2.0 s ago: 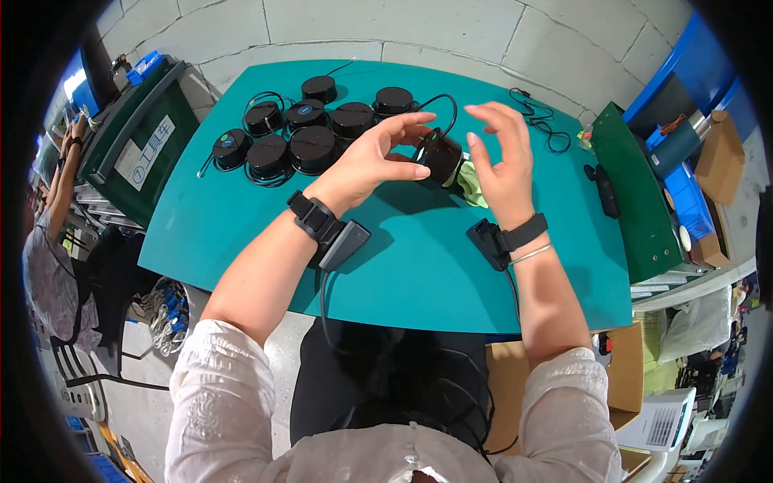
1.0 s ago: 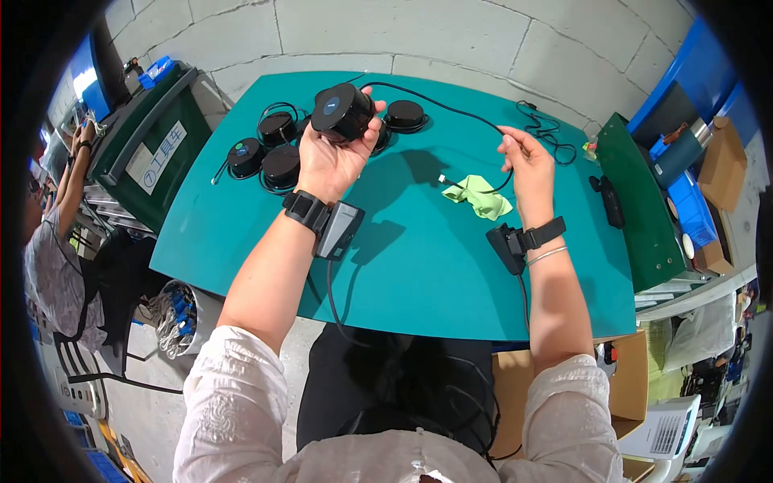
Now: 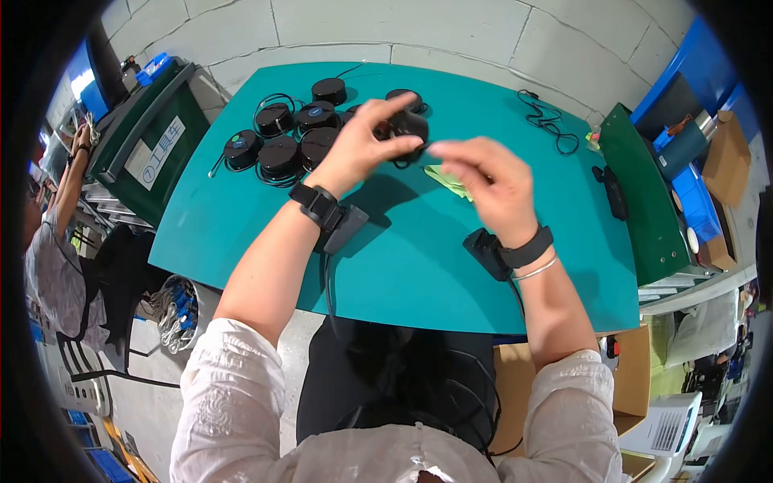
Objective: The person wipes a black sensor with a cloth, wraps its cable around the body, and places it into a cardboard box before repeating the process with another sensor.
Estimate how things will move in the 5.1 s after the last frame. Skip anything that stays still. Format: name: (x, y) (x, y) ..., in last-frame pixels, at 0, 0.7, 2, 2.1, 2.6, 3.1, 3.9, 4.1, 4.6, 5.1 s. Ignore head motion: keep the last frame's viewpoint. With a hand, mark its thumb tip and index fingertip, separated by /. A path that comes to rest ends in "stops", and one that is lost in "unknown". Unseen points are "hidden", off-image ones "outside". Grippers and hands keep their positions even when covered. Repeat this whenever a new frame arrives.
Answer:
black round sensor with cable: (406, 133) (413, 138) (382, 143) (381, 142) (383, 137) (386, 136) (418, 148) (430, 164) (428, 153) (496, 119)
left hand: (418, 144)/(415, 98) (374, 98)/(434, 111) (363, 94)/(430, 117) (362, 93)/(429, 116) (361, 94)/(422, 110) (353, 96)/(416, 111) (394, 114)/(436, 143) (410, 120)/(448, 143) (394, 108)/(438, 114) (386, 103)/(435, 123)
right hand: (440, 175)/(424, 157) (474, 136)/(464, 129) (495, 127)/(488, 126) (491, 132)/(483, 128) (475, 151)/(465, 142) (419, 208)/(412, 198) (416, 197)/(411, 184) (419, 187)/(420, 144) (421, 184)/(435, 116) (476, 141)/(511, 92)

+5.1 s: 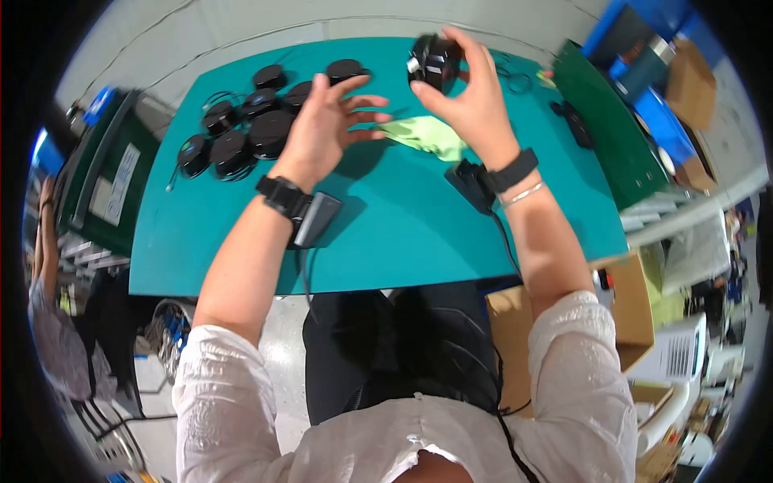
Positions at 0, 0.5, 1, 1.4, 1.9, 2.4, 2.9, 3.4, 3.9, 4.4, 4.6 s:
black round sensor with cable: (434, 64) (654, 271) (595, 332) (591, 326) (588, 326) (591, 320) hidden hidden hidden hidden hidden
black round sensor with cable: (272, 133) (272, 133) (272, 133) (272, 133) (272, 133) (272, 133) (272, 133) (278, 127) (403, 90) (399, 93) (395, 100)
light green cloth: (426, 135) (426, 135) (426, 135) (426, 135) (426, 135) (426, 135) (426, 135) (391, 129) (429, 112) (392, 129) (407, 127)
left hand: (320, 71)/(374, 81) (363, 98)/(392, 116) (337, 107)/(352, 103) (317, 107)/(330, 100) (316, 111)/(321, 100) (353, 112)/(365, 108) (375, 131)/(379, 113) (288, 145)/(266, 105) (413, 117)/(397, 51) (383, 80)/(375, 61) (368, 79)/(401, 90)
right hand: (417, 88)/(443, 33) (642, 274)/(660, 256) (586, 330)/(599, 336) (584, 326)/(597, 331) (579, 326)/(591, 329) (613, 315)/(618, 312) (619, 251)/(627, 225) (404, 131)/(402, 118) (438, 77)/(432, 77) (413, 84)/(402, 73) (413, 83)/(399, 71)

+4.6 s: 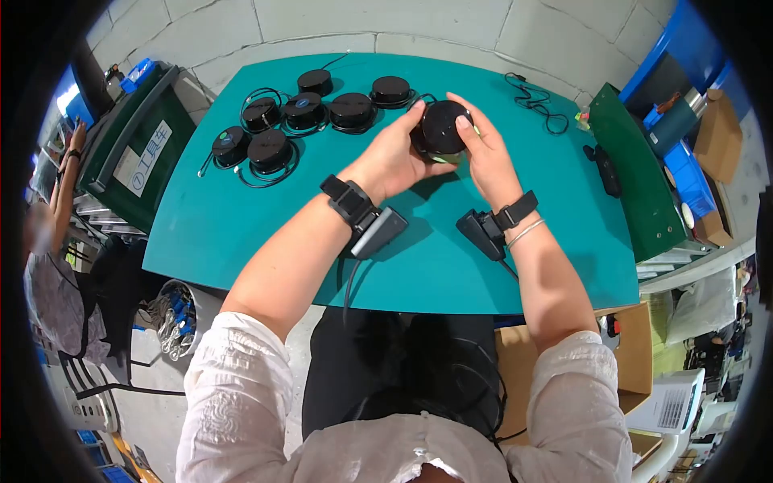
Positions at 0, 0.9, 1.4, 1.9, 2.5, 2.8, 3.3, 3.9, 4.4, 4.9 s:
black round sensor with cable: (442, 129) (434, 127) (414, 131) (435, 115) (448, 130) (430, 152) (473, 134) (450, 135) (428, 125) (430, 128)
light green cloth: (449, 157) (452, 102) (420, 110) (467, 137) (467, 118) (437, 126) (473, 102) (448, 105) (452, 94) (448, 112)
left hand: (418, 103)/(448, 118) (422, 102)/(442, 97) (411, 107)/(438, 104) (440, 132)/(430, 82) (454, 146)/(453, 93) (423, 111)/(431, 104) (388, 84)/(366, 76) (455, 132)/(445, 100) (442, 120)/(412, 100) (440, 117)/(433, 106)
right hand: (462, 114)/(449, 99) (466, 119)/(460, 100) (440, 141)/(425, 111) (460, 133)/(462, 125) (449, 131)/(461, 86) (419, 179)/(426, 102) (479, 113)/(479, 101) (474, 110)/(461, 109) (455, 126)/(457, 119) (442, 138)/(445, 102)

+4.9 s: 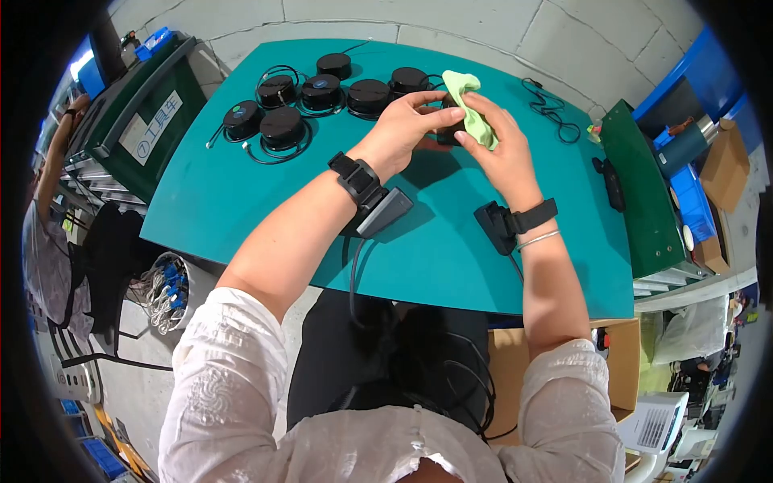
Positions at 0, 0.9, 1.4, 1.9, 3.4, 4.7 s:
black round sensor with cable: (449, 121) (448, 110) (475, 129) (464, 130) (437, 110) (461, 120)
light green cloth: (469, 107) (483, 138) (481, 99) (492, 116) (453, 118) (482, 126)
left hand: (460, 111)/(452, 101) (423, 88)/(452, 96) (476, 146)/(474, 84) (470, 151)/(460, 90) (422, 83)/(453, 91) (464, 142)/(463, 95)
right hand: (460, 133)/(466, 97) (491, 124)/(480, 116) (491, 119)/(481, 99) (504, 126)/(492, 110) (456, 133)/(443, 104) (487, 119)/(478, 110)

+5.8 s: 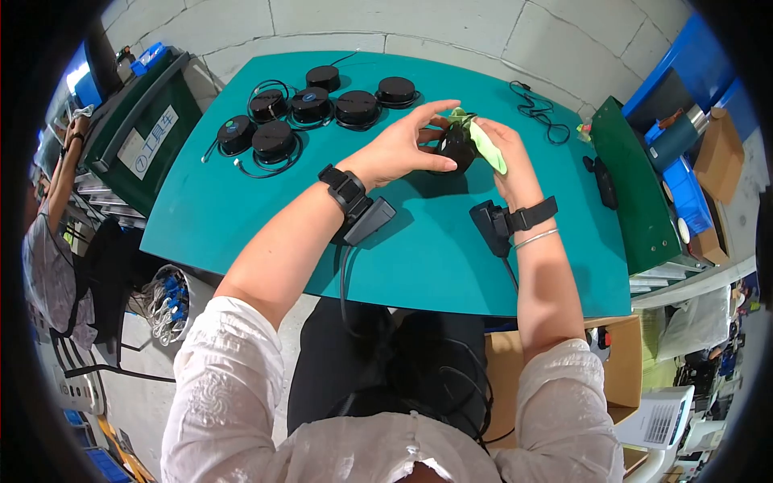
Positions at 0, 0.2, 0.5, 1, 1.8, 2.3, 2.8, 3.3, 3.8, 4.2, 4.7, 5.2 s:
black round sensor with cable: (455, 147) (445, 128) (434, 110) (428, 110) (447, 125) (449, 128) (432, 112) (436, 120) (422, 103) (424, 105) (444, 134) (449, 136)
light green cloth: (483, 141) (474, 137) (466, 130) (449, 153) (467, 101) (486, 102) (466, 143) (489, 111) (463, 111) (450, 134) (470, 141) (453, 111)
left hand: (454, 168)/(459, 106) (438, 114)/(450, 104) (412, 87)/(439, 96) (440, 131)/(424, 86) (450, 133)/(436, 95) (424, 102)/(454, 108) (426, 105)/(422, 90) (438, 124)/(426, 92) (389, 78)/(423, 87) (412, 89)/(417, 88) (449, 136)/(443, 105) (427, 99)/(450, 109)
right hand: (480, 116)/(461, 119) (472, 116)/(452, 113) (472, 119)/(453, 106) (454, 137)/(441, 134) (466, 125)/(458, 103) (486, 115)/(481, 96) (458, 128)/(453, 110) (503, 106)/(495, 87) (463, 133)/(451, 104) (461, 134)/(454, 100) (457, 131)/(455, 101) (446, 146)/(450, 93)

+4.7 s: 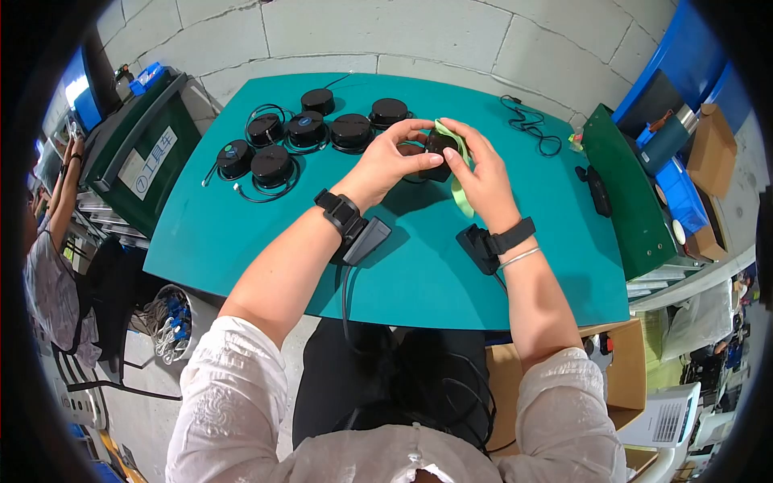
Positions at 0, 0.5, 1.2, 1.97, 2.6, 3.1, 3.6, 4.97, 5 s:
black round sensor with cable: (436, 156) (441, 158) (411, 129) (415, 144) (443, 139) (448, 138) (435, 148) (442, 154) (441, 154)
light green cloth: (459, 165) (438, 139) (449, 155) (444, 182) (466, 166) stops
left hand: (440, 158)/(434, 127) (418, 123)/(441, 131) (383, 107)/(427, 118) (394, 117)/(422, 125) (443, 163)/(426, 93) (420, 123)/(436, 109) (420, 125)/(435, 126) (436, 133)/(445, 136) (439, 135)/(445, 142)
right hand: (448, 153)/(445, 123) (438, 168)/(439, 118) (454, 158)/(444, 144) (442, 158)/(440, 135) (474, 131)/(454, 127) (444, 166)/(462, 114) (442, 176)/(444, 128) (442, 178)/(448, 118) (444, 178)/(447, 119)

